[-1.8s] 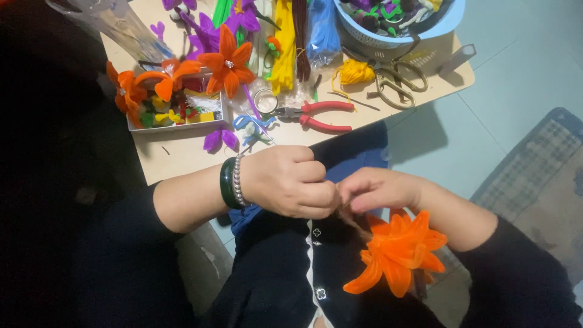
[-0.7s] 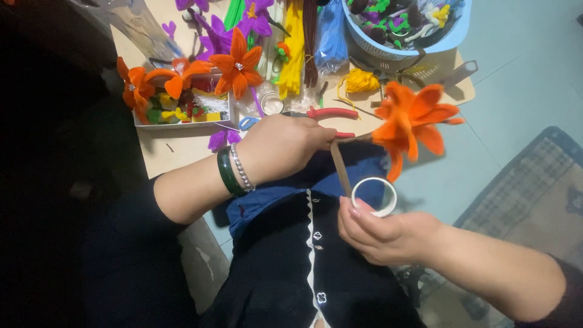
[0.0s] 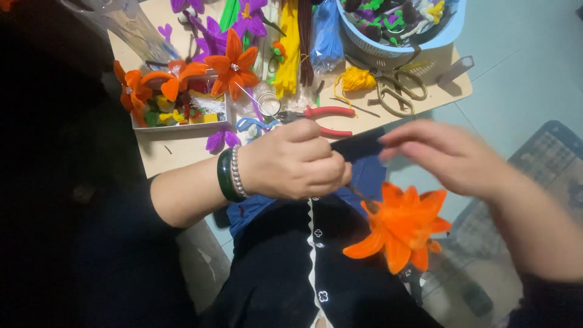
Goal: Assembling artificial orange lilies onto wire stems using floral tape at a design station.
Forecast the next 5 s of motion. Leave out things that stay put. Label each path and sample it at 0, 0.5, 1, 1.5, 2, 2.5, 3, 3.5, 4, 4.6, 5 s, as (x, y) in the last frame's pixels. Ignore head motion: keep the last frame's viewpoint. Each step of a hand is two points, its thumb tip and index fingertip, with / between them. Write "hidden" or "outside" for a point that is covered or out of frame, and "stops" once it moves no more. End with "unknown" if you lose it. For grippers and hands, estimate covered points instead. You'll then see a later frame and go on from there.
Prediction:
orange lily spray on wire stem: (399, 221) (381, 248) (383, 244) (384, 232) (363, 204) (397, 140) (396, 137) (403, 211) (437, 175) (382, 129) (379, 118)
roll of brown floral tape: (355, 215) (345, 228) (345, 218) (357, 216) (370, 212) (385, 209) (324, 179) hidden hidden hidden (317, 161)
left hand: (349, 177)/(338, 165) (332, 202)/(335, 186) (337, 201)/(331, 189) (323, 200)/(324, 195) (305, 183)/(305, 184) (327, 144)/(330, 149) (329, 145)/(324, 143) (326, 187)/(325, 188) (339, 174)/(343, 175) (347, 171)/(355, 173) (327, 179)/(334, 191)
right hand: (410, 150)/(383, 143) (339, 216)/(338, 224) (353, 208)/(343, 212) (364, 176)/(355, 177) (368, 176)/(372, 182) (340, 192)/(337, 181) (324, 214)/(316, 186) (384, 158)/(365, 153) (320, 170)/(303, 154) (313, 130)/(307, 119) (325, 159)/(321, 152)

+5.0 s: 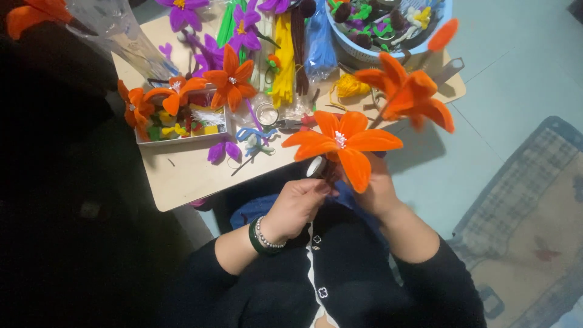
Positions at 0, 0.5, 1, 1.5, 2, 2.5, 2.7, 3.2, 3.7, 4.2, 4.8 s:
orange lily spray on wire stem: (373, 123) (386, 130) (380, 127) (366, 118) (360, 108) (367, 111) (378, 122) (355, 116) (362, 112) (364, 111) (381, 113)
roll of brown floral tape: (316, 167) hidden hidden hidden (390, 160) (371, 154) (351, 159) (315, 169) (308, 169) (301, 169) (296, 171)
left hand: (326, 184)/(334, 195) (327, 182)/(336, 188) (326, 189)/(336, 193) (321, 185)/(330, 181) (315, 173)/(322, 166) (321, 176)/(327, 171) (324, 176)/(330, 176) (333, 187)/(344, 180) (327, 182)/(339, 171) (330, 176)/(335, 166) (331, 178)/(345, 178)
right hand: (323, 164)/(319, 158) (331, 169)/(324, 164) (327, 175)/(321, 164) (335, 191)/(330, 181) (354, 165)/(341, 165) (337, 160)/(339, 166) (321, 156)/(326, 163) (320, 168)/(323, 169) (322, 169)/(324, 162) (343, 190)/(340, 186) (295, 169)/(303, 158)

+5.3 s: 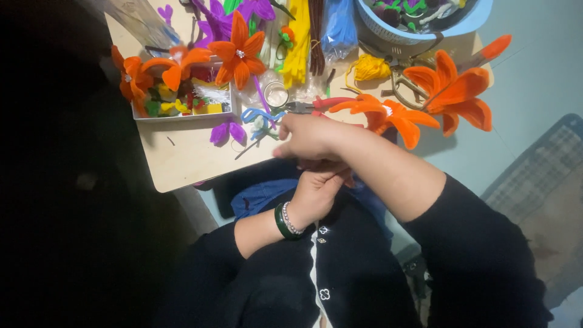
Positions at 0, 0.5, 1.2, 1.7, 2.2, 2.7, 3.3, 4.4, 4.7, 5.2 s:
orange lily spray on wire stem: (410, 109) (385, 94) (417, 113) (407, 108) (399, 107) (405, 112) (401, 106) (414, 117) (392, 106) (391, 107)
roll of brown floral tape: (323, 166) (355, 179) hidden hidden hidden (362, 185) hidden (336, 148) hidden hidden
left hand: (347, 169)/(358, 174) (330, 162)/(336, 147) (341, 171)/(349, 157) (341, 172)/(346, 151) (340, 163)/(346, 148) (340, 158)/(347, 152) (339, 164)/(347, 163) (347, 175)/(355, 176) (346, 179)/(353, 172) (351, 182)/(355, 170)
right hand: (278, 156)/(284, 143) (404, 214)/(391, 169) (367, 138)/(347, 129) (350, 165)/(352, 162) (352, 161)/(351, 165) (349, 155)/(346, 162) (351, 169)/(355, 175) (337, 158)/(333, 159) (335, 153)/(329, 146) (346, 155)/(345, 149)

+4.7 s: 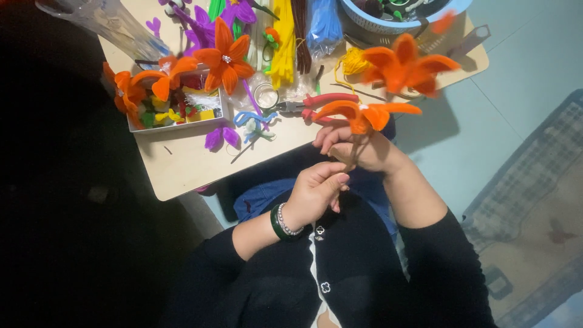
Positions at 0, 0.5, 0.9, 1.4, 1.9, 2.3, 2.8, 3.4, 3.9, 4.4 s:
orange lily spray on wire stem: (383, 98) (382, 99) (384, 88) (373, 80) (351, 75) (376, 95) (394, 98) (419, 96) (407, 68) (416, 67)
roll of brown floral tape: hidden hidden hidden (271, 165) (329, 191) (369, 191) hidden hidden hidden hidden
left hand: (342, 175)/(348, 168) (347, 178)/(351, 166) (359, 180)/(362, 164) (338, 160)/(342, 144) (329, 156)/(332, 137) (319, 159)/(323, 143) (328, 165)/(337, 155) (344, 142)/(347, 135) (334, 132)/(339, 131) (332, 138)/(341, 126)
right hand: (328, 150)/(321, 143) (341, 151)/(340, 145) (299, 163)/(308, 138) (268, 168)/(285, 142) (346, 203)/(348, 199) (386, 205)/(380, 201) (376, 159)/(348, 156) (333, 123)/(345, 110) (342, 148)/(344, 139) (345, 144)/(352, 134)

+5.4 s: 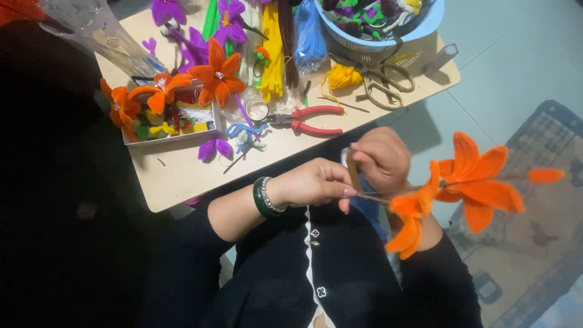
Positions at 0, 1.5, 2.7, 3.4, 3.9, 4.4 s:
orange lily spray on wire stem: (437, 190) (408, 130) (410, 132) (392, 118) (388, 116) (411, 81)
roll of brown floral tape: (348, 158) (319, 147) (334, 142) (343, 150) (335, 153) (316, 123)
left hand: (354, 189)/(359, 194) (335, 159)/(336, 157) (338, 164)/(334, 139) (352, 175)/(349, 144) (347, 162)/(343, 149) (323, 154)/(320, 138)
right hand: (353, 154)/(353, 145) (350, 171)/(354, 155) (348, 152)/(346, 149) (350, 161)/(356, 151) (349, 153)/(355, 152) (377, 126)/(393, 122)

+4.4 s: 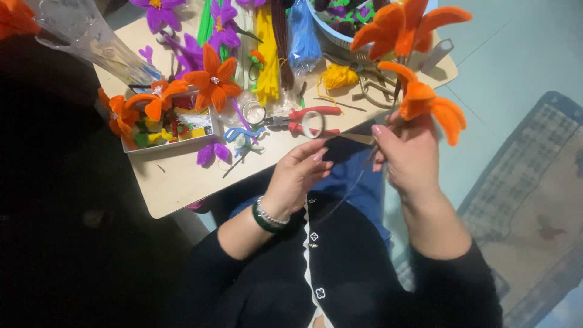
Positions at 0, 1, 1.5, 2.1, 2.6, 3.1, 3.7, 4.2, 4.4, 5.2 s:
orange lily spray on wire stem: (405, 77) (437, 111) (431, 112) (436, 109) (421, 109) (416, 113) (363, 95) (405, 116) (398, 117) (378, 106)
left hand: (320, 154)/(318, 138) (351, 162)/(357, 159) (352, 142)/(363, 144) (351, 155)/(356, 155) (350, 169)/(340, 164) (345, 167)/(338, 172) (342, 183)/(337, 176) (328, 174)/(328, 170) (330, 175)/(330, 173) (336, 174)/(335, 173)
right hand: (373, 125)/(389, 119) (360, 146)/(363, 133) (360, 166)/(362, 157) (365, 153)/(366, 149) (356, 152)/(358, 144) (351, 155)/(357, 144) (341, 165)/(341, 158) (328, 168)/(327, 156) (326, 167)/(328, 156) (326, 157)/(331, 143)

